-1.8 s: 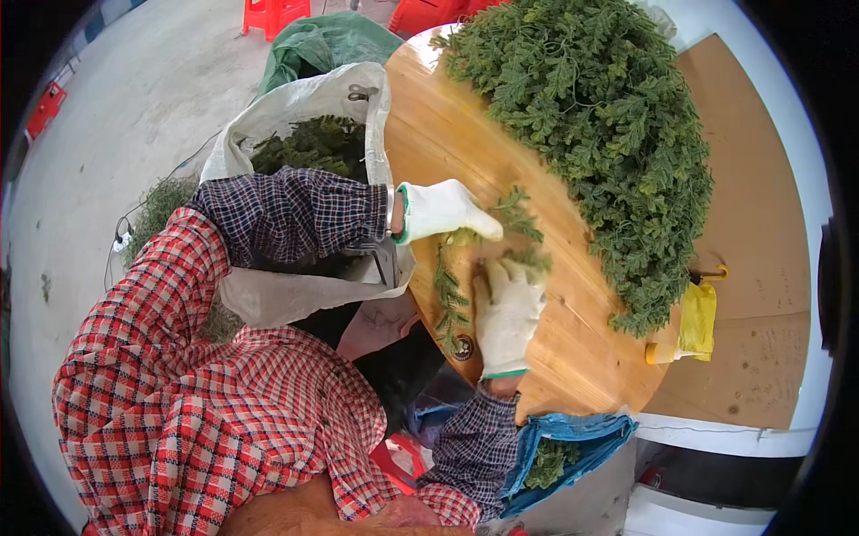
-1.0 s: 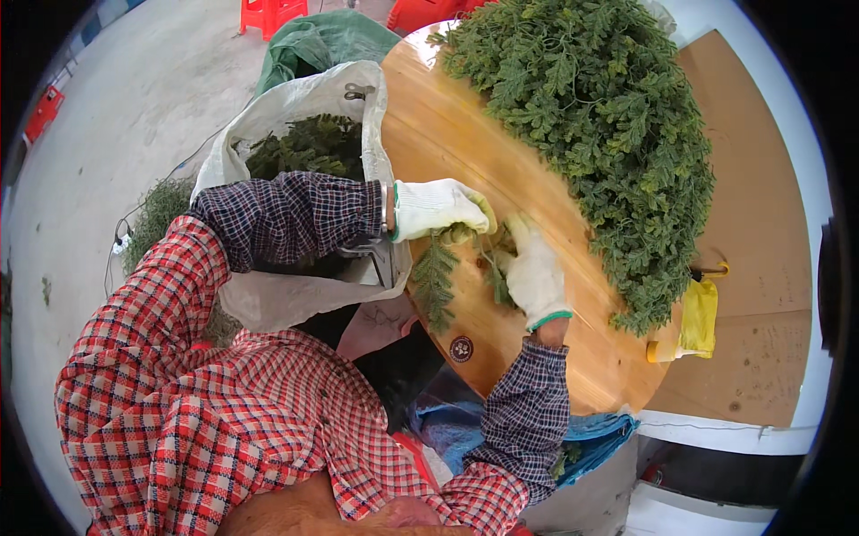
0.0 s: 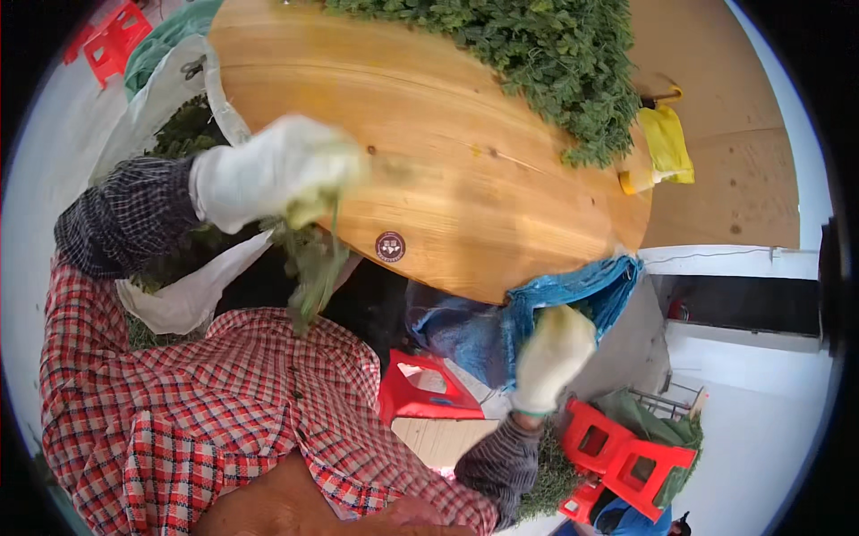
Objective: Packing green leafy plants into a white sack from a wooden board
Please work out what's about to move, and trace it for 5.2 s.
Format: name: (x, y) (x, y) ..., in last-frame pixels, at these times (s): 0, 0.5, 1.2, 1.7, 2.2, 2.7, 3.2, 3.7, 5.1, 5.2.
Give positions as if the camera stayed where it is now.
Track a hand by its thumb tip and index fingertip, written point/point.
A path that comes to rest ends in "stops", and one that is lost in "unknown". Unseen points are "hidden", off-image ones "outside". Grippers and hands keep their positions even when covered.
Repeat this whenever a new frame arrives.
green leafy sprig: (317, 241) (384, 165) (338, 172) (246, 160) (171, 156) hidden hidden hidden hidden hidden
green leafy sprig: hidden hidden hidden hidden hidden hidden (426, 21) (471, 110) (471, 142) (454, 148)
left hand: (364, 177)/(334, 199) (421, 86)/(424, 106) (365, 50)/(388, 75) (143, 223)/(152, 186) (86, 372)/(85, 369) (130, 326)/(125, 326) (87, 231)/(88, 227) (219, 98)/(227, 85) (338, 172)/(359, 165) (354, 150)/(371, 130)
right hand: (547, 320)/(553, 311) (550, 275)/(582, 262) (329, 162)/(332, 161) (363, 393)/(363, 390) (176, 164)/(173, 124) outside (430, 36)/(444, 40) (543, 153)/(530, 136) (538, 134)/(533, 130) (513, 143)/(504, 144)

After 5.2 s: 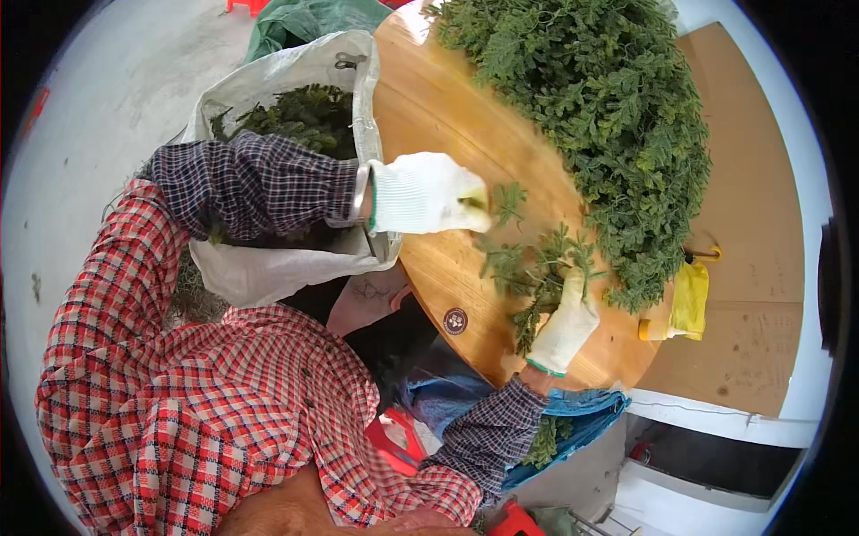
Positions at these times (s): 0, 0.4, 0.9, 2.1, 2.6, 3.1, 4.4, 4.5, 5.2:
green leafy sprig: (529, 263) (525, 268) (509, 273) (500, 243) (497, 243) (500, 250) (499, 259) (495, 254) (508, 244)
left hand: (454, 229)/(473, 218) (500, 244)/(497, 236) (488, 257)/(494, 252) (470, 247)/(469, 237) (488, 246)/(484, 238) (473, 258)/(450, 242) (460, 292)/(445, 264) (450, 276)/(434, 250) (481, 264)/(494, 242)
right hand: (574, 277)/(564, 273) (583, 277)/(573, 270) (549, 266)/(559, 252) (617, 338)/(623, 341) (525, 280)/(532, 270) (550, 285)/(545, 279) (547, 292)/(554, 289) (541, 292)/(550, 289) (526, 302)/(533, 295)

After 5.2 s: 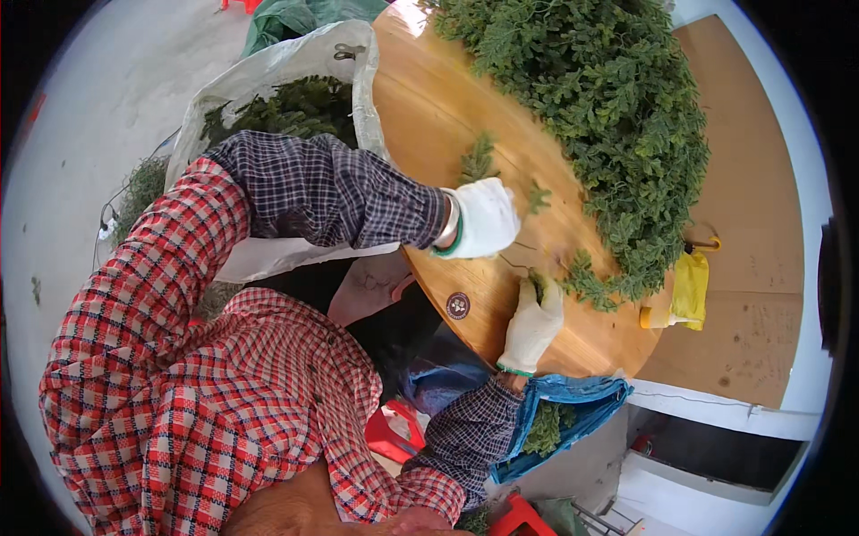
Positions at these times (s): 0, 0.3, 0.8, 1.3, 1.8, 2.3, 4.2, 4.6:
green leafy sprig: (510, 225) (500, 224) (495, 235) (454, 308) (380, 257) (470, 225) (329, 127) (329, 127)
left hand: (484, 245)/(496, 224) (471, 236)/(483, 239) (472, 266)/(514, 217) (453, 314)/(450, 294) (495, 307)/(496, 301) (570, 179)/(553, 180) (175, 220)/(174, 215) (218, 48)/(227, 38)
right hand: (529, 283)/(536, 275) (517, 269)/(525, 244) (521, 266)/(530, 260) (480, 348)/(481, 337) (527, 462)/(529, 447) (576, 385)/(603, 395) (494, 169)/(514, 154) (565, 287)/(571, 284)

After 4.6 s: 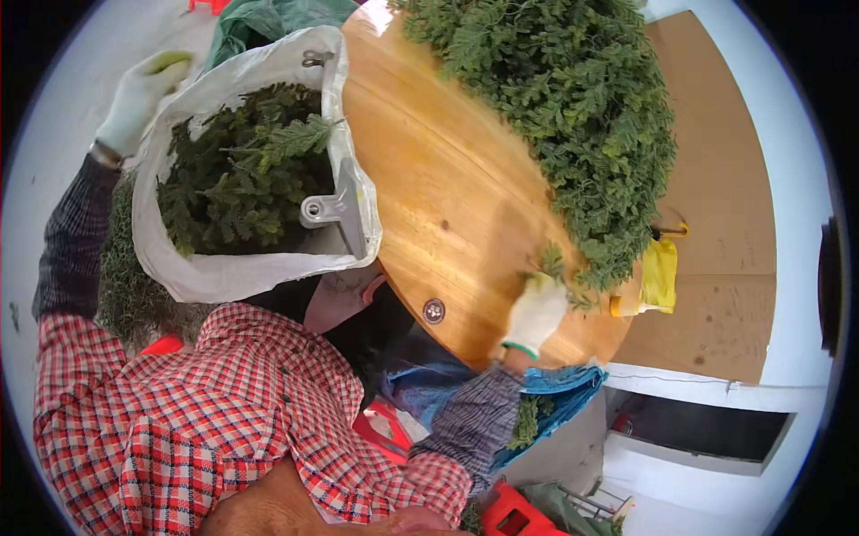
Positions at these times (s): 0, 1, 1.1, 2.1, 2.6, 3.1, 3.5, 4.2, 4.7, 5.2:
green leafy sprig: (556, 273) (440, 184) (437, 177) (428, 189) (423, 195) (426, 201) (416, 212) (403, 218) (378, 260) (396, 192)
left hand: (182, 65)/(191, 54) (437, 166)/(422, 165) (432, 156)/(431, 157) (429, 153)/(430, 165) (453, 168)/(437, 165) (457, 145)/(451, 154) (444, 183)/(441, 190) (417, 208)/(411, 197) (415, 251)/(393, 245) (435, 167)/(470, 144)
right hand: (532, 284)/(539, 281) (483, 259)/(516, 240) (488, 265)/(511, 249) (442, 253)/(463, 236) (441, 255)/(462, 238) (459, 254)/(461, 237) (521, 212)/(518, 204) (491, 203)/(515, 176) (461, 249)/(465, 246) (562, 412)/(569, 417)

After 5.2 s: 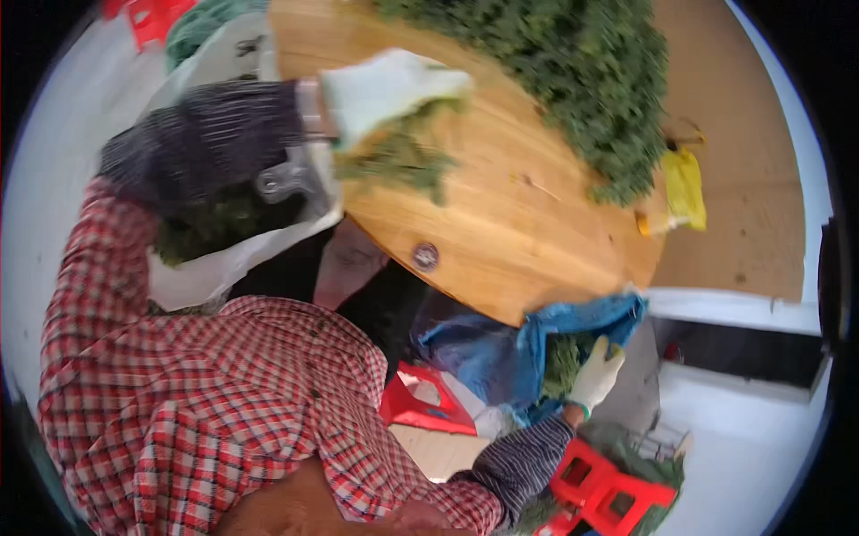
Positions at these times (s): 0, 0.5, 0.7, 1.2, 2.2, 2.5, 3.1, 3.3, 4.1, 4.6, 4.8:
green leafy sprig: (400, 158) (459, 181) (465, 180) (428, 205) (256, 141) (269, 132) (269, 132) (269, 132) hidden hidden hidden
green leafy sprig: hidden hidden hidden hidden hidden hidden (445, 70) (470, 101) (416, 116) (412, 134) (400, 137)
left hand: (432, 126)/(461, 98) (491, 114)/(486, 132) (494, 117)/(491, 130) (407, 96)/(420, 132) (159, 292)/(159, 287) (139, 273)/(139, 270) (125, 144)/(131, 142) (170, 92)/(178, 89) (451, 143)/(428, 144) (435, 143)/(428, 145) (427, 138)/(419, 142)
right hand: (600, 345)/(607, 348) (483, 226)/(543, 205) (443, 165)/(487, 153) (413, 198)/(417, 192) (222, 158)/(247, 106) (352, 60)/(361, 40) (456, 71)/(456, 73) (491, 152)/(489, 148) (434, 210)/(436, 191) (463, 159)/(457, 129) (456, 162)/(456, 145)

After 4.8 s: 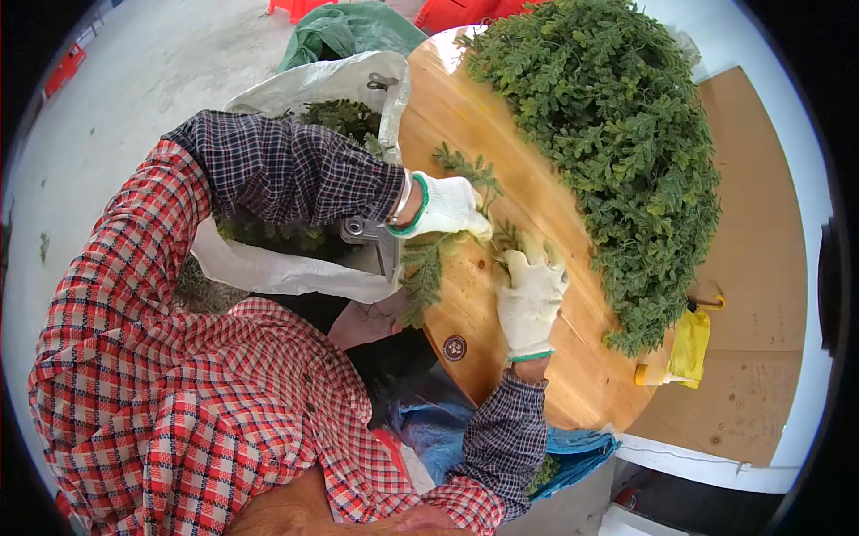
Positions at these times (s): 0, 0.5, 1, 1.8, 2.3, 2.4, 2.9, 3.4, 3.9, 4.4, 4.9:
green leafy sprig: (459, 228) (457, 275) (503, 238) (492, 285) (474, 258) (458, 278) (437, 341) hidden hidden hidden hidden
green leafy sprig: hidden hidden hidden hidden hidden hidden hidden hidden (577, 169) (527, 204) (523, 208)
left hand: (484, 240)/(474, 239) (536, 253)/(517, 251) (559, 237)/(539, 216) (568, 302)/(509, 285) (582, 189)/(563, 221) (569, 223)/(539, 245) (192, 72)/(199, 47) (165, 231)/(164, 229) (196, 116)/(201, 121) (435, 88)/(433, 90) (537, 149)/(530, 148)
right hand: (500, 271)/(506, 255) (476, 294)/(468, 294) (385, 404)/(369, 380) (538, 316)/(559, 292) (469, 237)/(469, 224) (457, 271)/(454, 258) (418, 320)/(422, 296) (449, 137)/(471, 118) (582, 180)/(589, 184) (591, 271)/(621, 259) (646, 205)/(661, 195)

